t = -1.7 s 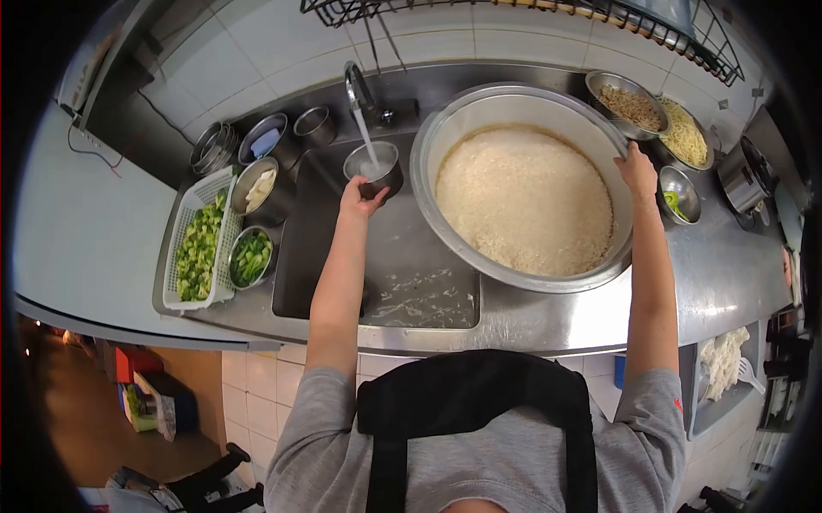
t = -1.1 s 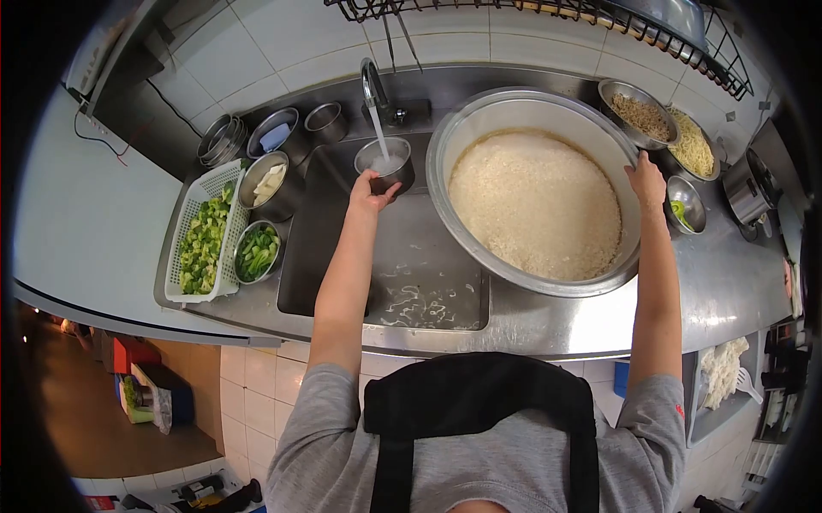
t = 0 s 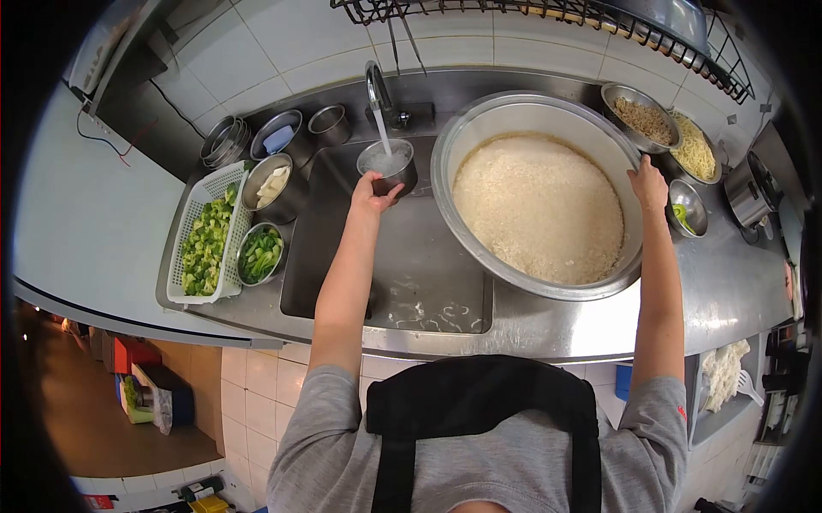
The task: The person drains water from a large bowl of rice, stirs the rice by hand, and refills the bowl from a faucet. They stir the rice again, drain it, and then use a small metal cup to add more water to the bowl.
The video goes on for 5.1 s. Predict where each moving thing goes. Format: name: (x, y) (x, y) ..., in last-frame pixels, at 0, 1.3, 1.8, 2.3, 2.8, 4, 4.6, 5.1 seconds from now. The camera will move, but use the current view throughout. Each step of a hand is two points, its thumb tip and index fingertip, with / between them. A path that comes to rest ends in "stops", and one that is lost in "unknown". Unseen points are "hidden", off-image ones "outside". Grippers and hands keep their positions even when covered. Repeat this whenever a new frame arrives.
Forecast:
small metal cup: (388, 168) (387, 164) (387, 162) (414, 104) (406, 115) (391, 186) (389, 176) (389, 179)
left hand: (381, 173)/(387, 174) (379, 170)/(384, 172) (378, 169)/(382, 171) (428, 129)/(383, 103) (434, 148)/(379, 113) (385, 190)/(395, 191) (383, 181)/(393, 186) (381, 181)/(391, 186)

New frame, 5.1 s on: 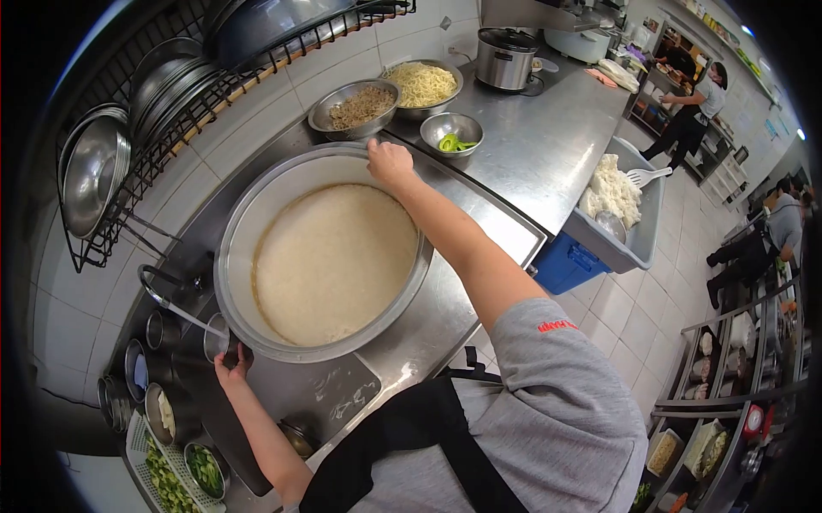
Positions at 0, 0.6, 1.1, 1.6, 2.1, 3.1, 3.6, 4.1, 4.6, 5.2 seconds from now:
small metal cup: (225, 342) (218, 339) (218, 336) (211, 337) (201, 332) (199, 331) (190, 275) (177, 309) (240, 345) (235, 341)
left hand: (220, 350)/(231, 345) (217, 349)/(223, 341) (216, 345)/(221, 344) (209, 346)/(214, 342) (198, 343)/(209, 343) (197, 343)/(207, 343) (211, 295)/(167, 296) (198, 323)/(165, 339) (238, 353)/(242, 350) (235, 353)/(240, 351)

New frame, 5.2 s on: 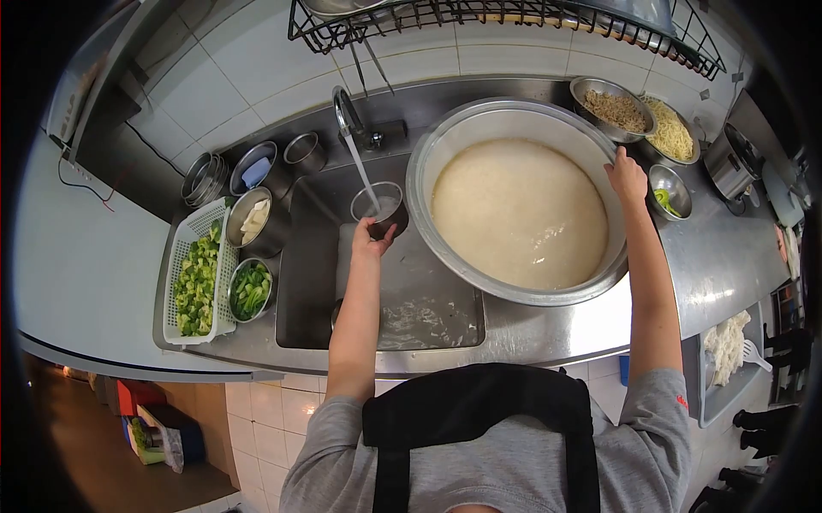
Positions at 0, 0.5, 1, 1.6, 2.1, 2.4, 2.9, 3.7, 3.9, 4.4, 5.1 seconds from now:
small metal cup: (380, 209) (378, 206) (376, 204) (372, 199) (371, 195) (369, 193) (367, 188) (362, 178) (362, 177) (361, 177) (410, 107)
left hand: (373, 218)/(376, 220) (371, 214)/(374, 218) (369, 212)/(371, 216) (365, 207)/(366, 210) (364, 201)/(365, 205) (363, 198)/(364, 202) (359, 193)/(361, 199) (353, 185)/(357, 187) (353, 184)/(356, 188) (353, 184)/(356, 195) (422, 133)/(369, 118)

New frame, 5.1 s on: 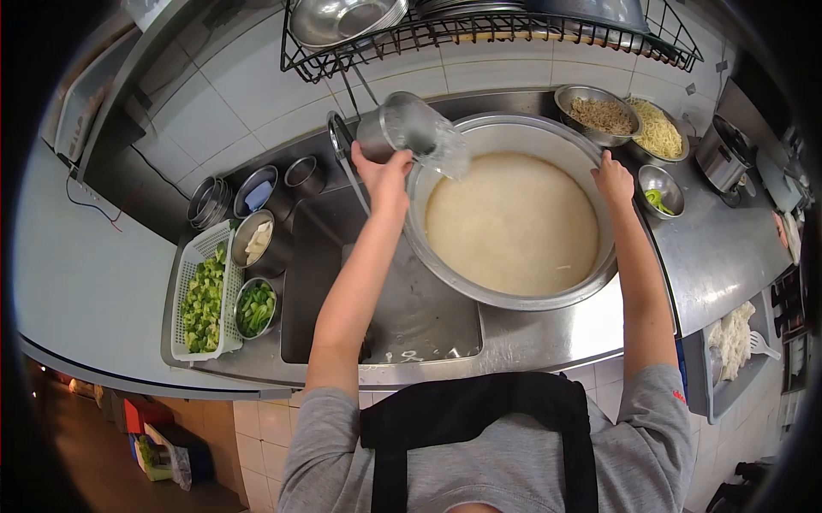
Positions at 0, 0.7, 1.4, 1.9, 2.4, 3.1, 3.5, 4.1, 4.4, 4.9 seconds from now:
small metal cup: (397, 130) (349, 183) (372, 228) (375, 216) (371, 213) stops
large metal bowl of rice: (511, 212) (512, 214) (512, 220) (526, 226) (526, 230) (531, 216) (531, 221) (529, 222) (526, 217) (523, 219)
left hand: (409, 153)/(360, 141) (360, 202)/(321, 201) (364, 232)/(365, 232) (367, 224)/(371, 227) stops
right hand: (594, 172)/(607, 160) (595, 175)/(609, 162) (607, 178)/(616, 181) (629, 258)/(639, 251) (564, 142)/(582, 137) (633, 201)/(639, 217) (600, 165)/(601, 139) (617, 171)/(630, 175) (633, 206)/(636, 219) (572, 156)/(556, 131)

